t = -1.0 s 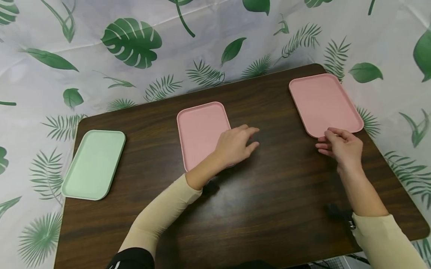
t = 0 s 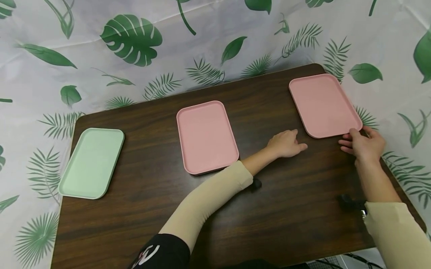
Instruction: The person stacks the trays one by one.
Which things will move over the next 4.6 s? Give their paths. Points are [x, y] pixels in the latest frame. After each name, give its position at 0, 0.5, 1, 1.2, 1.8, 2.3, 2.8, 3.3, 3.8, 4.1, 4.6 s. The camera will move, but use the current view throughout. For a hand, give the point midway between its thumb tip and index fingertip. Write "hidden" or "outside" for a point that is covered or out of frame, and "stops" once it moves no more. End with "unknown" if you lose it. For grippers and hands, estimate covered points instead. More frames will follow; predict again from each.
pink plastic tray: [325, 105] [324, 105] [323, 107] [322, 109] [322, 110] [321, 110] [322, 105] [315, 99] [297, 97] [280, 99] [250, 110]
left hand: [304, 139] [307, 134] [305, 132] [304, 132] [301, 134] [300, 133] [299, 130] [291, 130] [273, 132] [257, 136] [227, 145]
right hand: [358, 126] [353, 126] [347, 132] [346, 133] [344, 137] [345, 136] [348, 133] [344, 128] [330, 128] [315, 130] [286, 139]

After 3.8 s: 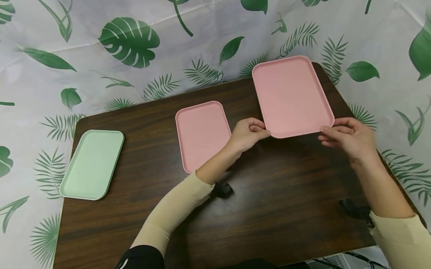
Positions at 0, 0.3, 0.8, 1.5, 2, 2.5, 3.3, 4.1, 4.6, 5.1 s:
pink plastic tray: [292, 96] [276, 99] [247, 110] [214, 128] [203, 135] stops
left hand: [270, 131] [254, 135] [225, 145] [196, 165] [184, 170] stops
right hand: [327, 126] [312, 129] [283, 138] [251, 154] [238, 160] stops

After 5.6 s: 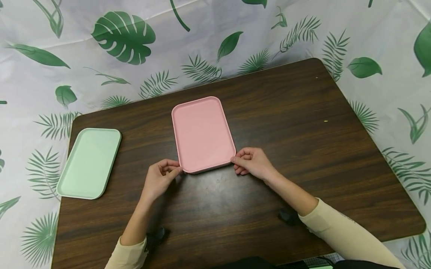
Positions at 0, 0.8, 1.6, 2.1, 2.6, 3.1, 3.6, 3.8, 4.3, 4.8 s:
light green plastic tray: [90, 163] [90, 163] [90, 163] [90, 163] [90, 163] [89, 162] [93, 161] [93, 161] [101, 164] [109, 168]
left hand: [183, 167] [176, 171] [90, 177] [64, 185] [60, 186] [59, 183] [59, 184] [63, 185] [78, 191] [87, 198]
right hand: [234, 161] [222, 181] [183, 192] [160, 195] [142, 187] [134, 182] stops

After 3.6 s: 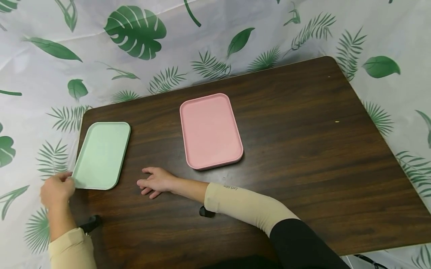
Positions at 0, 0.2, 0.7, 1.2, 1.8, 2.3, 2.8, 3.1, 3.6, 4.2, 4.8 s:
light green plastic tray: [102, 155] [103, 155] [110, 158] [118, 163] [116, 161] [115, 155] [113, 145] [117, 139] [140, 130] [183, 125] [209, 126]
left hand: [70, 176] [73, 177] [87, 184] [96, 191] [97, 192] [96, 189] [95, 183] [98, 178] [120, 170] [161, 163] [186, 161]
right hand: [141, 177] [141, 176] [142, 175] [143, 175] [144, 173] [146, 168] [147, 160] [154, 154] [179, 147] [221, 143] [245, 146]

